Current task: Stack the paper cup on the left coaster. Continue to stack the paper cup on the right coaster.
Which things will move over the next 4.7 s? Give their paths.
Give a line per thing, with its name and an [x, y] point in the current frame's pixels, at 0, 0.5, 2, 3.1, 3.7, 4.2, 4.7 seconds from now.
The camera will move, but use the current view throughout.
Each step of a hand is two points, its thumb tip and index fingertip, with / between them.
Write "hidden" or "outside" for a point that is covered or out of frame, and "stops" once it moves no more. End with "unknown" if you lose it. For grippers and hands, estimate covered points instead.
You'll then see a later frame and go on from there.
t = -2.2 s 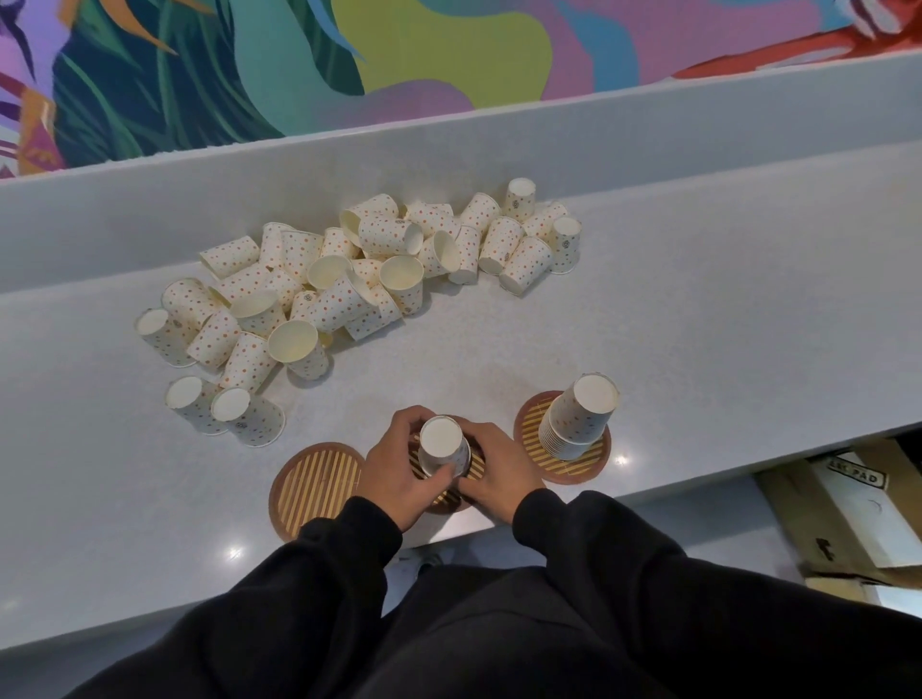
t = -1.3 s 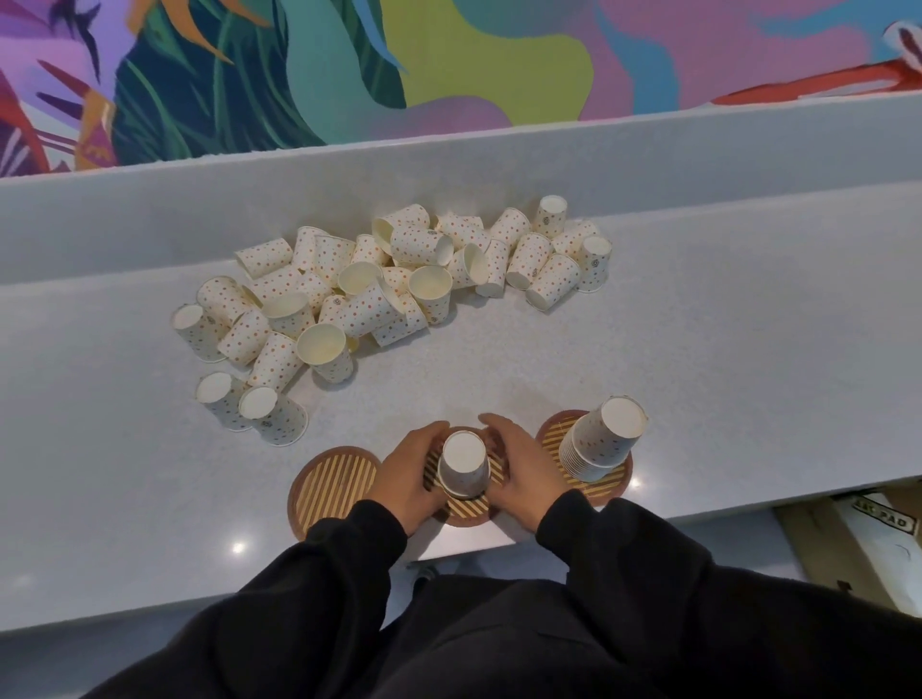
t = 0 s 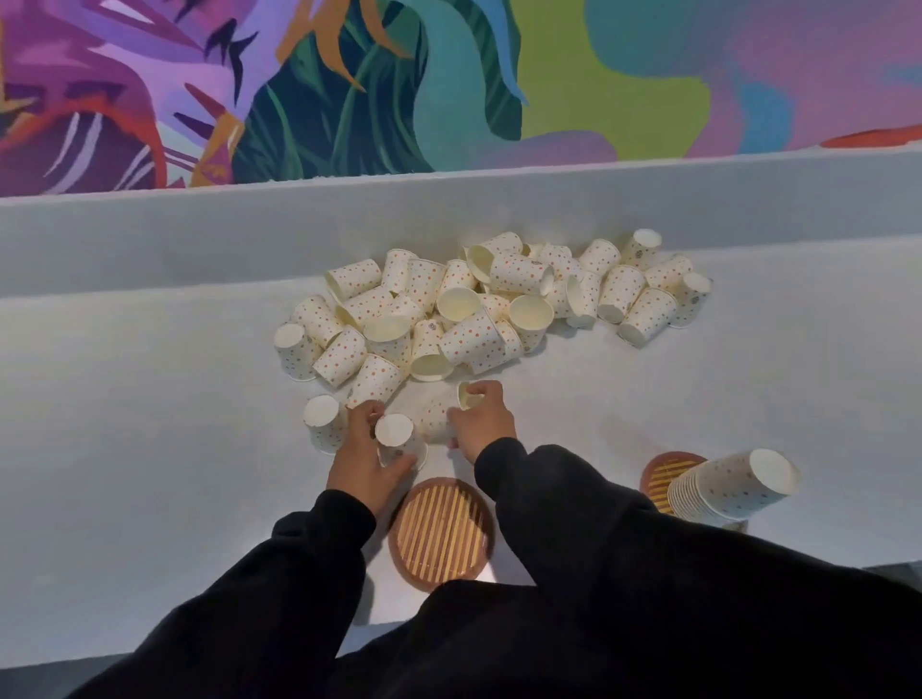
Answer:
dotted paper cup: [398, 437] [395, 428] [591, 442] [588, 499] [576, 502] stops
dotted paper cup: [447, 414] [442, 409] [600, 493] hidden hidden hidden hidden
left hand: [412, 458]/[385, 413] [410, 445]/[390, 402] [617, 473]/[581, 401] [606, 525]/[595, 466] [560, 515]/[551, 439] [488, 358]/[476, 307] [481, 356]/[469, 300]
right hand: [455, 409]/[468, 389] [455, 446]/[462, 386] [597, 526]/[619, 465] [581, 536]/[584, 474] [606, 534]/[603, 450] [574, 327]/[582, 290] [525, 288]/[541, 253]

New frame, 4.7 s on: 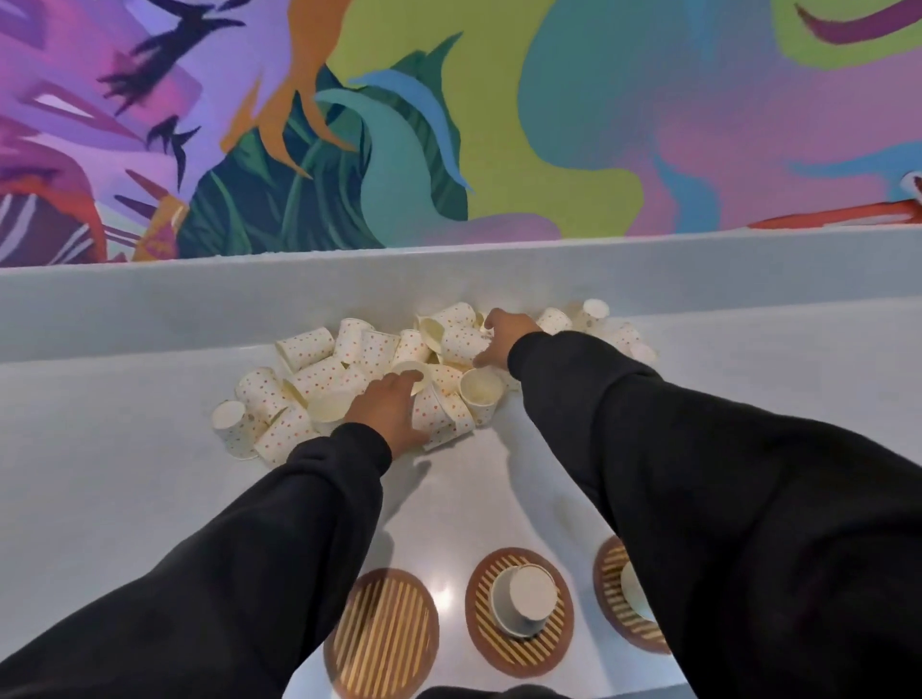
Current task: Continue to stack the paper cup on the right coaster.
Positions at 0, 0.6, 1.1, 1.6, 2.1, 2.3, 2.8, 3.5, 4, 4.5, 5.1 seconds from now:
dotted paper cup: [428, 408] [445, 384] [591, 422] [624, 533] [550, 611] [541, 612] hidden hidden hidden hidden hidden
dotted paper cup: [464, 344] [492, 326] [685, 413] [717, 558] [637, 557] [603, 559] [540, 598] [523, 597] stops
dotted paper cup: [452, 421] [452, 421] [452, 421] [452, 421] [452, 421] [452, 421] [452, 421] [452, 421] [448, 424] [465, 444] [447, 398]
dotted paper cup: [481, 395] [481, 395] [481, 395] [481, 395] [481, 395] [481, 395] [481, 395] [481, 395] [473, 413] [492, 415] [500, 414]
left hand: [428, 436]/[418, 376] [447, 411]/[435, 361] [593, 444]/[578, 385] [627, 559]/[623, 478] [561, 616]/[542, 548] [554, 615]/[528, 545] [550, 633]/[513, 565] [465, 532]/[461, 492] [441, 448]/[446, 417] [452, 469]/[448, 427] [443, 399]/[437, 392]
right hand: [473, 365]/[490, 328] [504, 344]/[514, 312] [697, 426]/[715, 384] [716, 571]/[723, 500] [638, 571]/[648, 492] [603, 575]/[610, 498] [533, 611]/[526, 545] [552, 602]/[544, 496] [484, 435]/[458, 393] [507, 434]/[486, 403] [484, 446]/[497, 400]

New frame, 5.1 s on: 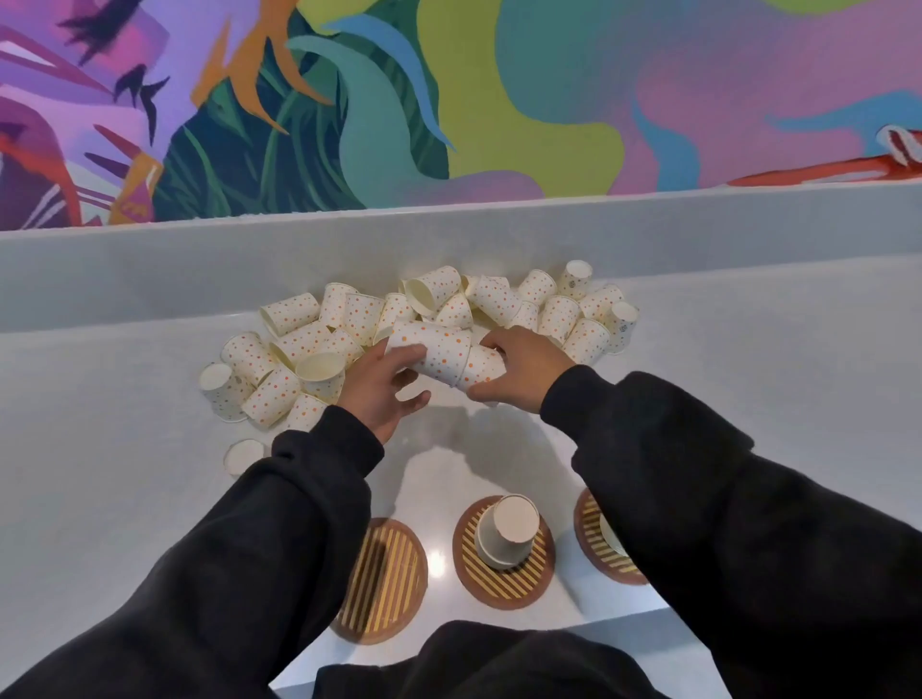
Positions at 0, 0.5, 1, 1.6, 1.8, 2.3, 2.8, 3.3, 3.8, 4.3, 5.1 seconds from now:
dotted paper cup: [429, 350] [442, 390] [498, 490] [512, 526] [510, 525] [510, 532] [510, 532] [510, 532] [510, 532] [510, 532] hidden
dotted paper cup: [483, 368] [521, 487] [515, 546] hidden hidden hidden hidden hidden hidden hidden hidden
dotted paper cup: [504, 361] [504, 361] [504, 361] [504, 361] [504, 361] [504, 361] [489, 353] [480, 364] [505, 349] [582, 410] [591, 476]
dotted paper cup: [441, 344] [441, 344] [441, 344] [441, 344] [441, 344] [441, 344] [441, 344] [443, 349] [444, 361] [474, 426] [519, 526]
left hand: [425, 350]/[420, 344] [461, 395]/[448, 369] [529, 512]/[495, 455] [548, 553]/[516, 494] [549, 559]/[514, 495] [499, 506]/[467, 424] [399, 381]/[425, 335] [403, 362]/[422, 344] [453, 379]/[433, 352] [486, 461]/[490, 402] [552, 556]/[516, 490]
right hand: [466, 393]/[479, 352] [513, 527]/[527, 463] [513, 567]/[515, 506] [516, 573]/[519, 511] [521, 576]/[521, 512] [577, 489]/[576, 394] [493, 362]/[504, 330] [494, 382]/[496, 347] [493, 370]/[514, 324] [555, 431]/[577, 375] [574, 521]/[615, 446]

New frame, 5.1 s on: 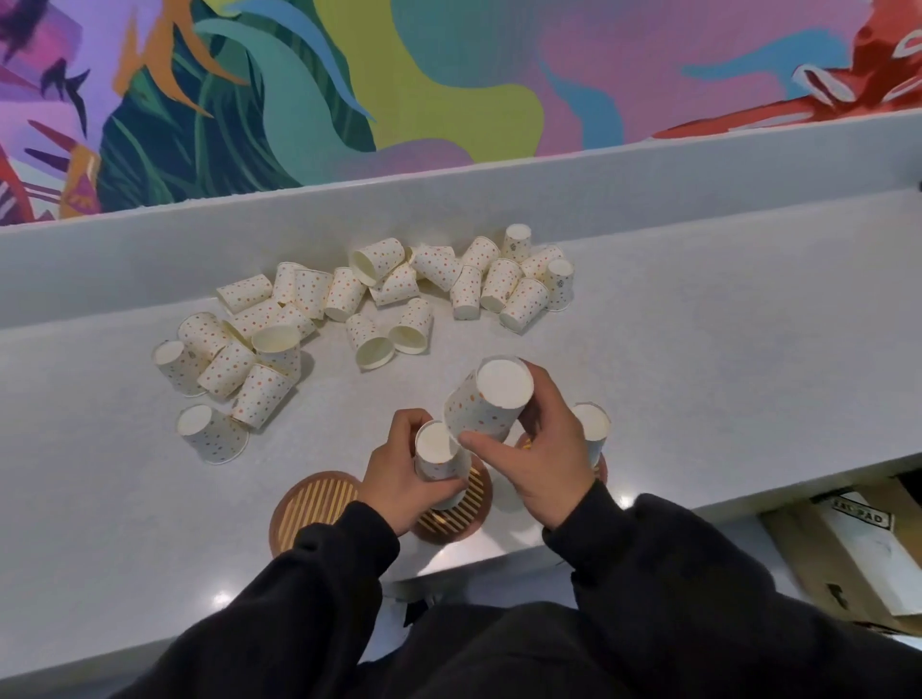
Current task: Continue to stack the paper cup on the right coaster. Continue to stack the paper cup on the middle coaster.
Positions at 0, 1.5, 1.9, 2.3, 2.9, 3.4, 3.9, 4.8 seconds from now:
dotted paper cup: [487, 399] [436, 463] stops
dotted paper cup: [369, 343] [369, 343] [369, 343] [369, 343] [367, 340] [381, 299] [516, 313] [593, 415]
dotted paper cup: [412, 326] [412, 326] [412, 326] [412, 326] [406, 322] [430, 267] [607, 295] [579, 452]
left hand: [469, 481]/[433, 424] [456, 504]/[435, 446] [410, 480]/[409, 430] [355, 330]/[344, 334] [376, 333]/[348, 335] [391, 310]/[382, 295] [533, 346]/[501, 278] [611, 446]/[595, 381]
right hand: [463, 435]/[499, 366] [430, 504]/[439, 441] [471, 460]/[466, 403] [405, 293]/[411, 298] [387, 312]/[415, 325] [401, 276]/[424, 279] [570, 333]/[609, 280] [568, 469]/[586, 415]

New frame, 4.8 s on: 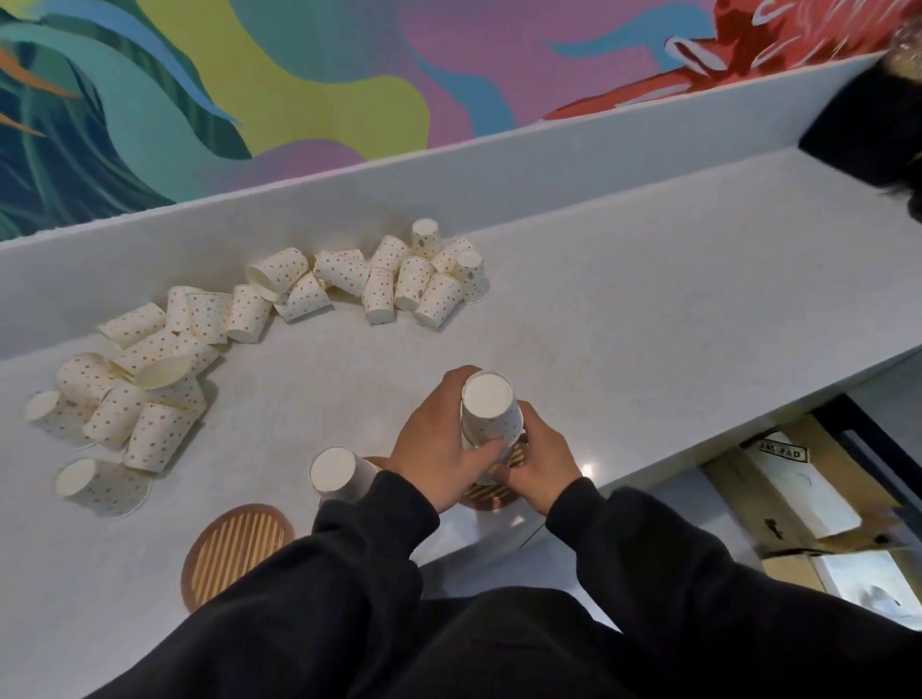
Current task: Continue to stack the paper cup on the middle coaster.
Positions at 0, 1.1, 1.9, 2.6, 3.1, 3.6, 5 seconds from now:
dotted paper cup: [101, 487] [101, 487] [101, 487] [108, 471] [117, 410] [297, 443] hidden
dotted paper cup: [158, 437] [158, 437] [147, 449] [182, 453] [177, 402] [386, 400] [346, 474]
left hand: [510, 439]/[487, 376] [417, 403]/[395, 356] [88, 491]/[18, 470] [113, 474]/[71, 455] [91, 400]/[96, 372] [303, 467]/[266, 406] [372, 512]/[335, 461]
right hand: [482, 466]/[494, 409] [497, 374]/[517, 304] [110, 457]/[90, 423] [167, 456]/[162, 426] [88, 401]/[144, 370] [347, 414]/[381, 365] [327, 509]/[339, 442]

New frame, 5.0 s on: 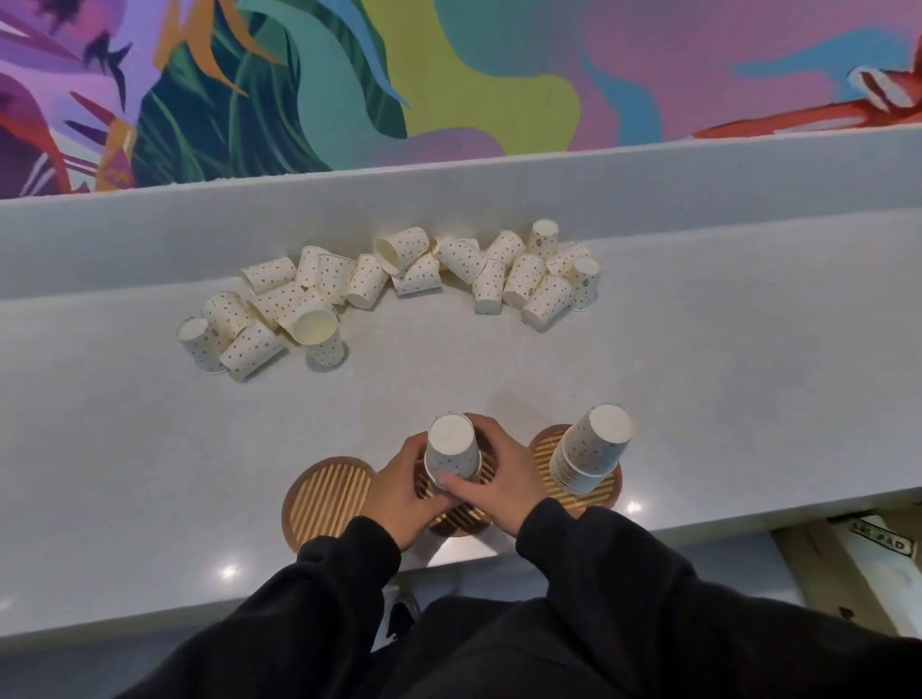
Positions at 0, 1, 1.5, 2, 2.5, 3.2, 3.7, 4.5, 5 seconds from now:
dotted paper cup: [251, 350] [251, 350] [251, 350] [267, 354] [263, 379] [303, 498] [321, 504] [310, 500] hidden
dotted paper cup: [318, 337] [318, 337] [318, 337] [315, 336] [311, 360] [289, 435] [318, 474] [311, 498] [329, 499]
left hand: [471, 490]/[442, 434] [360, 434]/[368, 413] [238, 370]/[224, 345] [265, 379]/[251, 342] [263, 398]/[246, 362] [312, 515]/[318, 476] [322, 534]/[329, 479] [317, 531]/[322, 467] [322, 533]/[325, 475]
right hand: [436, 477]/[455, 417] [448, 374]/[454, 333] [277, 358]/[312, 330] [293, 348]/[341, 331] [301, 370]/[336, 359] [291, 472]/[323, 421] [314, 512]/[339, 452] [301, 518]/[321, 466] [326, 528]/[349, 475]

